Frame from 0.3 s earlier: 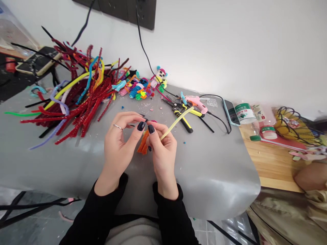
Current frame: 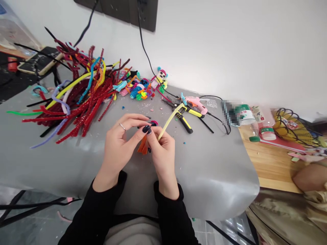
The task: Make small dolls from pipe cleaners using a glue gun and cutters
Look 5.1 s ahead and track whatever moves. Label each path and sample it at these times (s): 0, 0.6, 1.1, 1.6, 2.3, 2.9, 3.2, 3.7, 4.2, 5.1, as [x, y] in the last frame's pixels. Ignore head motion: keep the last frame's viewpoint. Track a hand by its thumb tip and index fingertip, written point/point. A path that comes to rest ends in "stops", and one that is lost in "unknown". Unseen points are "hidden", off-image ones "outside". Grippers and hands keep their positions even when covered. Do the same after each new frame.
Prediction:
pale yellow pipe cleaner: [168, 122] [174, 131] [174, 130] [166, 133] [156, 138] [140, 126] [136, 126] [142, 120] [147, 121] [148, 124]
yellow and black cutters: [181, 112] [181, 112] [181, 112] [181, 112] [181, 112] [178, 111] [203, 97] [222, 135] [168, 166] [162, 158]
left hand: [148, 127]/[150, 127] [138, 120]/[143, 128] [151, 131]/[154, 130] [148, 126]/[145, 129] [138, 120]/[138, 128] [127, 122]/[123, 119] [122, 120]/[119, 119] [128, 115]/[123, 120] [129, 117]/[122, 123] [139, 120]/[131, 128]
right hand: [146, 127]/[142, 134] [173, 124]/[156, 122] [169, 125]/[161, 130] [157, 129]/[153, 127] [153, 136]/[149, 135] [181, 124]/[182, 125] [202, 113]/[202, 118] [209, 150]/[209, 136] [161, 188]/[163, 155] [150, 169]/[155, 151]

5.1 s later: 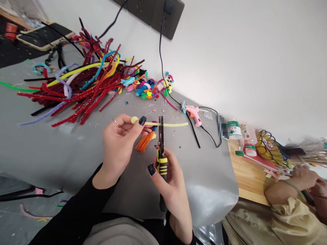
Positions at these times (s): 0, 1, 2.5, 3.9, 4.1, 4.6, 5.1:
pale yellow pipe cleaner: [155, 124] [147, 123] [162, 132] [139, 154] stops
yellow and black cutters: [162, 158] [176, 152] [181, 133] stops
left hand: [148, 118]/[137, 124] [148, 118]/[138, 122] [158, 122]/[155, 124] [156, 123]/[144, 137] [155, 124]/[143, 137] [153, 125]/[145, 137] [151, 128]/[148, 136]
right hand: [149, 167]/[154, 150] [165, 154]/[169, 141] [175, 133]/[171, 138] [148, 141]/[151, 139] [148, 142]/[152, 142] stops

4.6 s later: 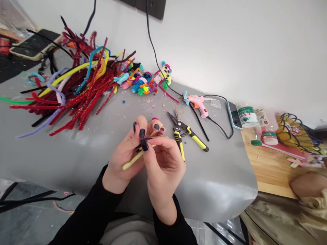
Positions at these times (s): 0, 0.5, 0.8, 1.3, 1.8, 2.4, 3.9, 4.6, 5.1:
pale yellow pipe cleaner: [135, 159] [134, 161] [132, 163] [134, 162] [137, 161] [140, 160] [146, 156] [146, 154] [171, 140]
left hand: [144, 124]/[140, 138] [143, 127]/[141, 137] [138, 126]/[138, 138] [144, 128]/[139, 141] [147, 129]/[139, 141] [152, 131]/[143, 141] [155, 129]/[147, 135] [157, 127]/[151, 136] [161, 140]/[161, 140]
right hand: [142, 145]/[146, 144] [142, 144]/[146, 146] [140, 146]/[141, 148] [146, 146]/[146, 142] [150, 147]/[141, 141] [152, 146]/[144, 141] [157, 142]/[155, 140] [156, 138]/[153, 136] [183, 130]/[186, 126]

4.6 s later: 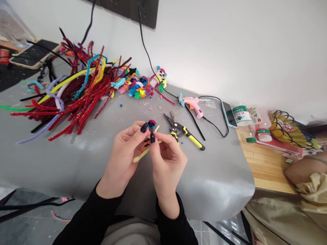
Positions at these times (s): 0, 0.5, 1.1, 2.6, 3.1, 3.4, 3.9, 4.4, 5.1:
pale yellow pipe cleaner: [143, 154] [167, 140] [157, 131] [147, 128] [147, 126] [147, 123] [149, 123] [152, 132] [162, 136]
left hand: [152, 128]/[147, 137] [158, 141]/[157, 141] [165, 134]/[159, 133] [155, 128]/[153, 133] [157, 128]/[152, 133] [151, 128]/[151, 134] [153, 130]/[151, 133] [158, 137]/[151, 139] [160, 133]/[157, 131]
right hand: [152, 138]/[149, 136] [178, 130]/[181, 126] [172, 130]/[167, 135] [168, 130]/[156, 136] [162, 134]/[158, 136] [156, 137]/[153, 142] [154, 138]/[147, 143] [151, 143]/[149, 154] [170, 133]/[173, 139]

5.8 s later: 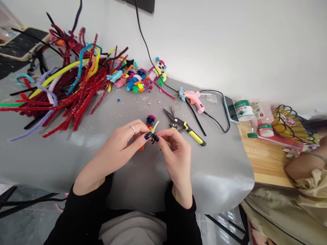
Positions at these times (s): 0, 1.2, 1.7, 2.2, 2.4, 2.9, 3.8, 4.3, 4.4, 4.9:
left hand: [150, 133]/[149, 142] [147, 125]/[150, 131] [143, 135]/[145, 142] [147, 127]/[150, 134] [144, 131]/[147, 136] [144, 132]/[147, 140] [144, 137]/[145, 140] [149, 127]/[149, 132] [150, 127]/[151, 131] [146, 132]/[148, 136]
right hand: [156, 136]/[155, 138] [159, 135]/[154, 139] [158, 137]/[151, 142] [161, 133]/[157, 138] [162, 135]/[154, 138] [158, 137]/[153, 142] [157, 136]/[150, 139] [154, 133]/[151, 138] [158, 131]/[153, 135] [159, 135]/[149, 136]

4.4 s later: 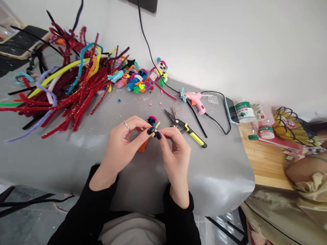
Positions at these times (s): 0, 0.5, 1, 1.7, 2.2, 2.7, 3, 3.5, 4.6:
left hand: [151, 129]/[153, 133] [147, 134]/[148, 138] [144, 131]/[145, 136] [149, 126]/[148, 134] [149, 138]/[150, 143] [150, 133]/[151, 139] [154, 128]/[152, 133] [150, 135]/[151, 139] [153, 133]/[153, 141]
right hand: [159, 133]/[155, 137] [160, 136]/[150, 138] [160, 136]/[155, 139] [156, 136]/[156, 143] [160, 138]/[155, 144] [159, 135]/[157, 142] [162, 132]/[158, 134] [162, 134]/[160, 135] [163, 134]/[162, 136]

